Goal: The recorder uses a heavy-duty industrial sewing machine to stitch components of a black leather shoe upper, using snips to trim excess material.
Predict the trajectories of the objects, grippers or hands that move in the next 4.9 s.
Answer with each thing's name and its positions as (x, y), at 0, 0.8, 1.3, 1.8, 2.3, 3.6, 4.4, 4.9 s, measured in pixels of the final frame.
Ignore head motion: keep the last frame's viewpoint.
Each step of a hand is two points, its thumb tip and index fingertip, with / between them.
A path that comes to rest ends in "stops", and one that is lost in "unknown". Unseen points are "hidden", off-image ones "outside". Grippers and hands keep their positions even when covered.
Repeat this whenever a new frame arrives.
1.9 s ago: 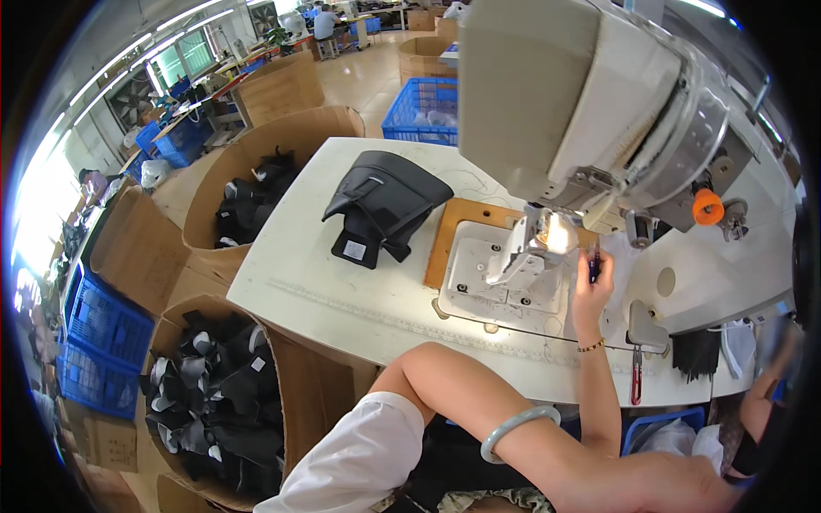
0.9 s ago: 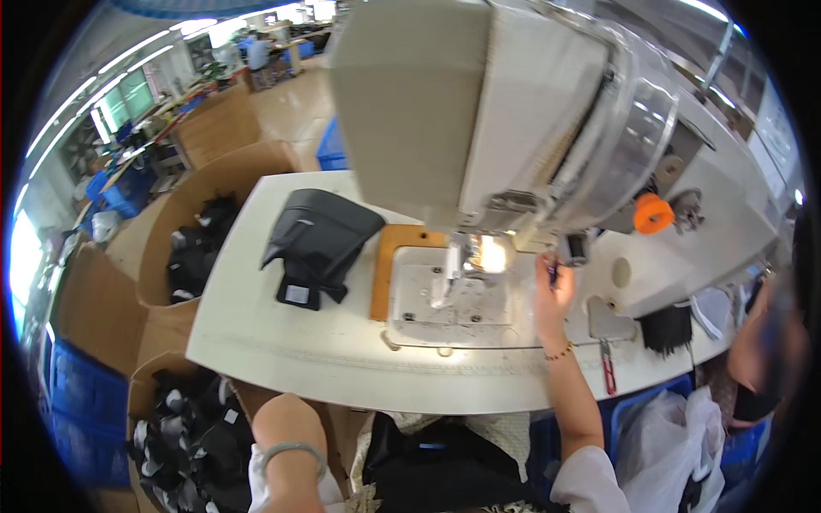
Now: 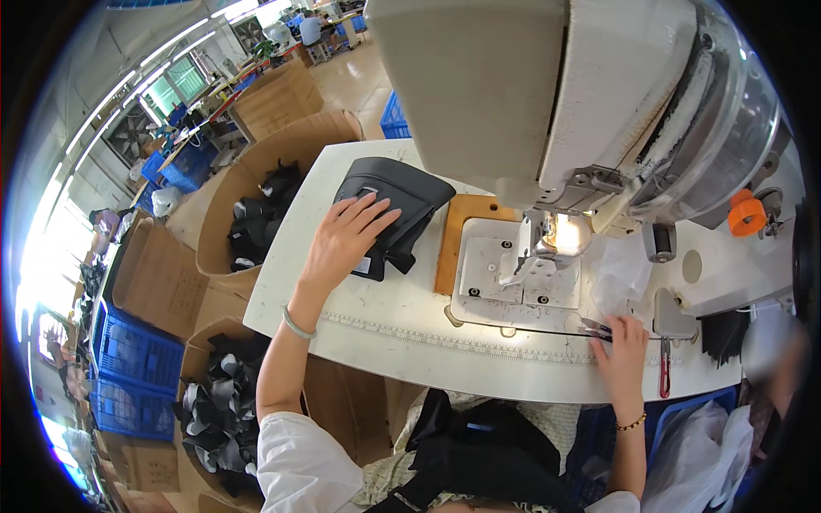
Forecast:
black leather shoe upper: (395, 208) (453, 385) (482, 406) (491, 422) (488, 424) (419, 351) (424, 274) (484, 209)
left hand: (368, 236)/(393, 212) (427, 298)/(396, 305) (472, 332)/(442, 340) (487, 346)/(459, 357) (489, 353)/(458, 359) (414, 293)/(422, 263) (415, 319)/(428, 292) (470, 192)/(480, 179)
right hand: (593, 343)/(606, 320) (491, 328)/(489, 323) (519, 351)/(511, 338) (506, 362)/(517, 340) (514, 364)/(517, 347) (454, 285)/(472, 281) (486, 303)/(482, 288) (588, 253)/(606, 234)

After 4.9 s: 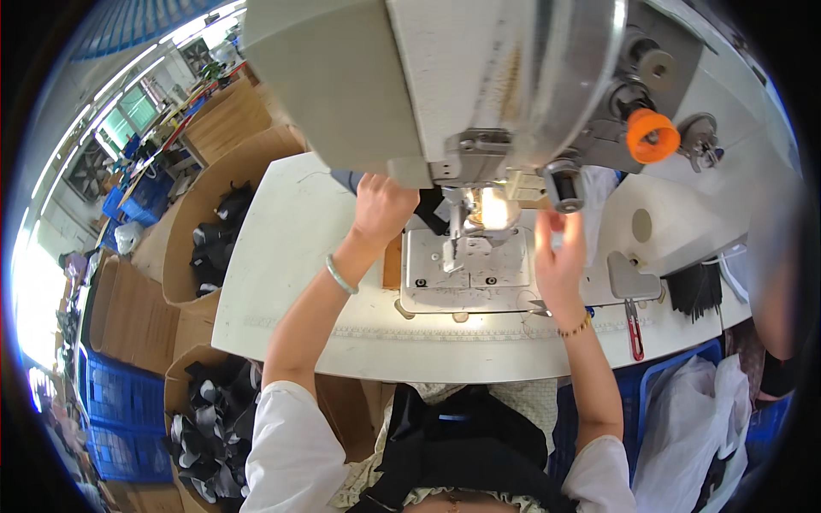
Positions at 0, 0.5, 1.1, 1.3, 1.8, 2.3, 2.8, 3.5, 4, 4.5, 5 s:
black leather shoe upper: (417, 200) (418, 217) (447, 219) (451, 222) (446, 216) (402, 220) (414, 227) (422, 233) (420, 230) (420, 228) (422, 239)
left hand: (403, 185)/(412, 171) (421, 216)/(432, 197) (430, 175)/(457, 172) (438, 177)/(461, 173) (431, 170)/(440, 192) (427, 189)/(447, 210) (445, 240)/(432, 212) (446, 252)/(441, 214) (448, 232)/(447, 216) (454, 247)/(447, 213) (448, 234)/(449, 222)
right hand: (531, 228)/(545, 207) (514, 189)/(516, 174) (517, 199)/(518, 197) (518, 205)/(517, 193) (520, 216)/(513, 202) (510, 228)/(506, 210) (521, 243)/(512, 228) (523, 248)/(516, 234) (531, 256)/(525, 243) (533, 248)/(518, 231) (537, 247)/(511, 233)

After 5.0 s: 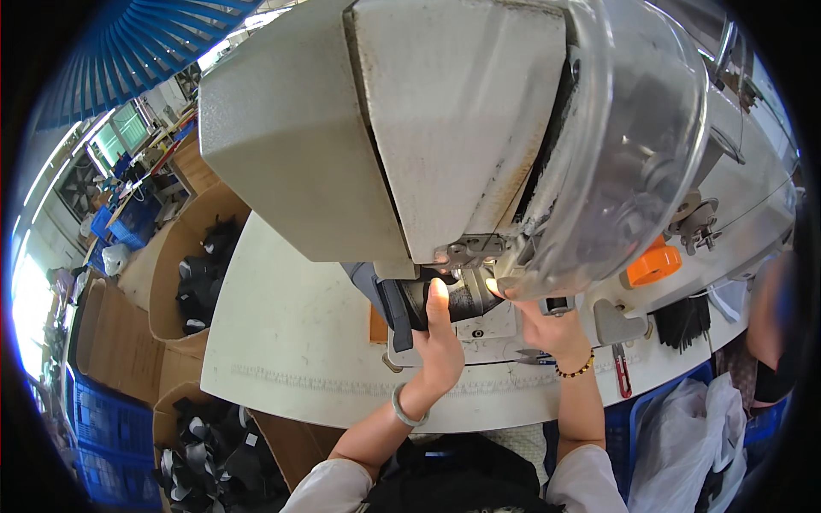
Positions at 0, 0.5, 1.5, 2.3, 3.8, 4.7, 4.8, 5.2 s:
black leather shoe upper: (410, 298) (409, 294) (407, 288) (405, 287) (394, 282) stops
left hand: (437, 293)/(438, 278) (436, 294)/(435, 276) (437, 286)/(441, 270) (429, 275)/(438, 266) (428, 261)/(437, 255) (424, 253)/(422, 258) stops
right hand: (526, 302)/(501, 292) (529, 299)/(498, 286) (525, 297)/(496, 284) (524, 294)/(497, 281) (510, 287)/(510, 276) (504, 282)/(503, 270) (503, 282)/(503, 270) (505, 278)/(497, 260)

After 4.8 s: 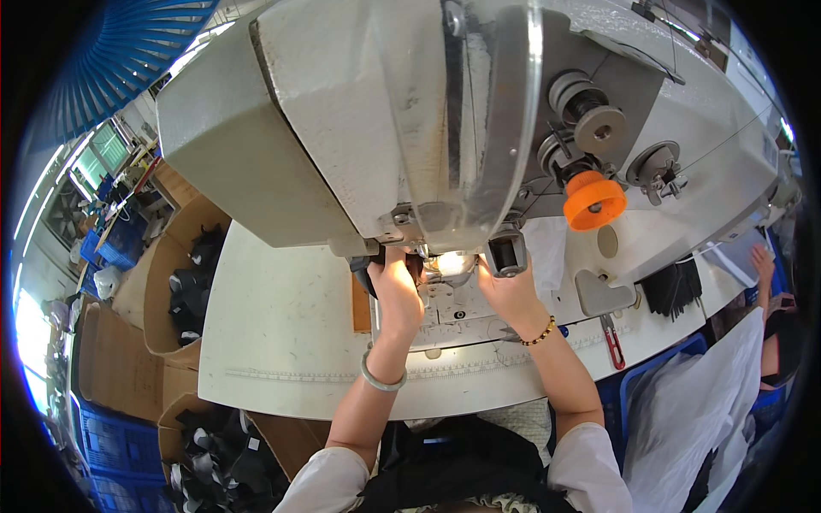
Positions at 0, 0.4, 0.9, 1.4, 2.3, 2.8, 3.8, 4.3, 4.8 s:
black leather shoe upper: (367, 269) (367, 273) (370, 271) (383, 256) (424, 451) (454, 425) (458, 427) stops
blue-handled thread snips: (512, 335) (512, 335) (512, 335) (512, 335) (512, 335) (512, 335) (568, 326) (501, 329) (491, 332)
left hand: (395, 238)/(395, 245) (397, 240)/(398, 241) (395, 234)/(401, 244) (363, 223)/(370, 219) (389, 416)/(399, 367) (435, 359)/(435, 353) (440, 355)/(436, 348) (445, 363)/(445, 351) (446, 363)/(447, 351)
right hand: (478, 261)/(474, 248) (479, 257)/(468, 239) (480, 262)/(479, 246) (482, 253)/(477, 237) (437, 363)/(433, 346) (499, 333)/(492, 331) (573, 332)/(555, 319) (507, 342)/(495, 310) (498, 343)/(488, 319)

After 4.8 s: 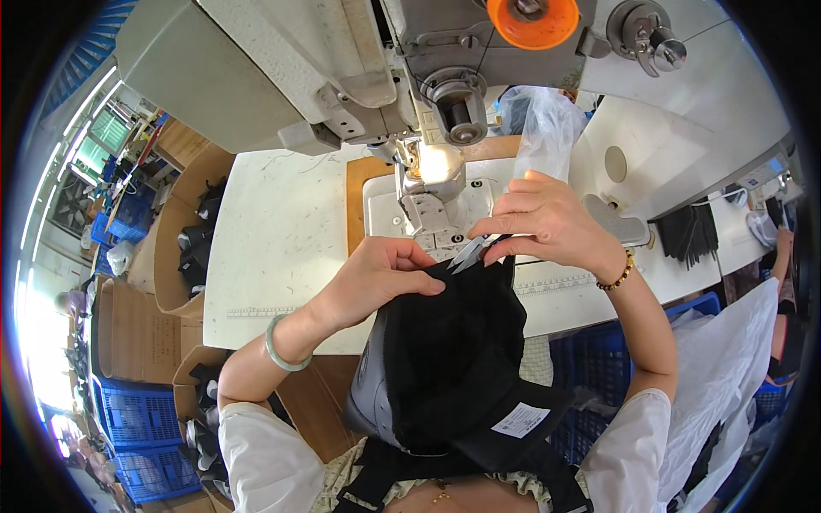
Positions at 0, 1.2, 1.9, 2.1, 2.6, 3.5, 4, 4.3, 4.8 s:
black leather shoe upper: (449, 363) (445, 363) (439, 352) (442, 352) (456, 371) (463, 374) (466, 374) (465, 376) (459, 380)
blue-handled thread snips: (480, 248) (473, 247) (499, 228) (502, 229) (497, 261) (505, 280) (485, 301) (483, 301) (477, 302)
left hand: (435, 285)/(437, 273) (433, 288)/(435, 276) (420, 275)/(421, 263) (414, 275)/(416, 263) (425, 303)/(432, 297) (433, 307)/(439, 302) stops
right hand: (493, 265)/(480, 237) (485, 265)/(478, 237) (472, 296)/(502, 242) (483, 287)/(503, 256) (484, 279)/(499, 259) (487, 302)/(499, 281) (497, 313)/(496, 284) (495, 314)/(491, 281) (482, 319)/(484, 288)

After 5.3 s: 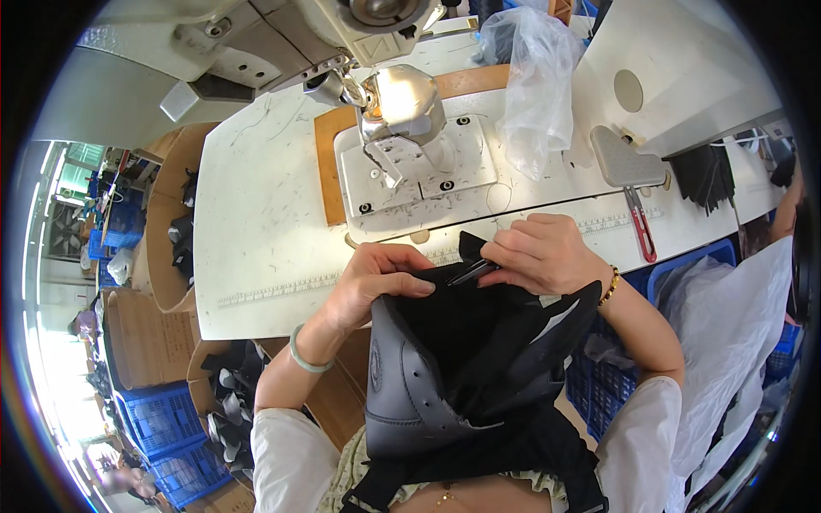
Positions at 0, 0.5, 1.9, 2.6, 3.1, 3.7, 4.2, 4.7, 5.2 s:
black leather shoe upper: (462, 359) (465, 357) (459, 347) (464, 343) (450, 348) (455, 357) stops
blue-handled thread snips: (477, 269) (497, 262) (458, 263) (505, 274) (478, 342) (491, 295) (480, 293) stops
left hand: (422, 287)/(432, 272) (429, 285)/(439, 274) (425, 264)/(434, 239) (426, 258)/(417, 243) (435, 258)/(432, 250) (452, 290)/(459, 273) (446, 284)/(449, 281) (452, 280)/(452, 275) (453, 273)/(451, 271)
right hand: (490, 278)/(491, 250) (492, 278)/(497, 243) (469, 283)/(467, 258) (487, 291)/(496, 273) (498, 349)/(486, 331) (500, 317)/(513, 278) (501, 302)/(511, 293) (508, 302)/(508, 294) (503, 305)/(507, 301)

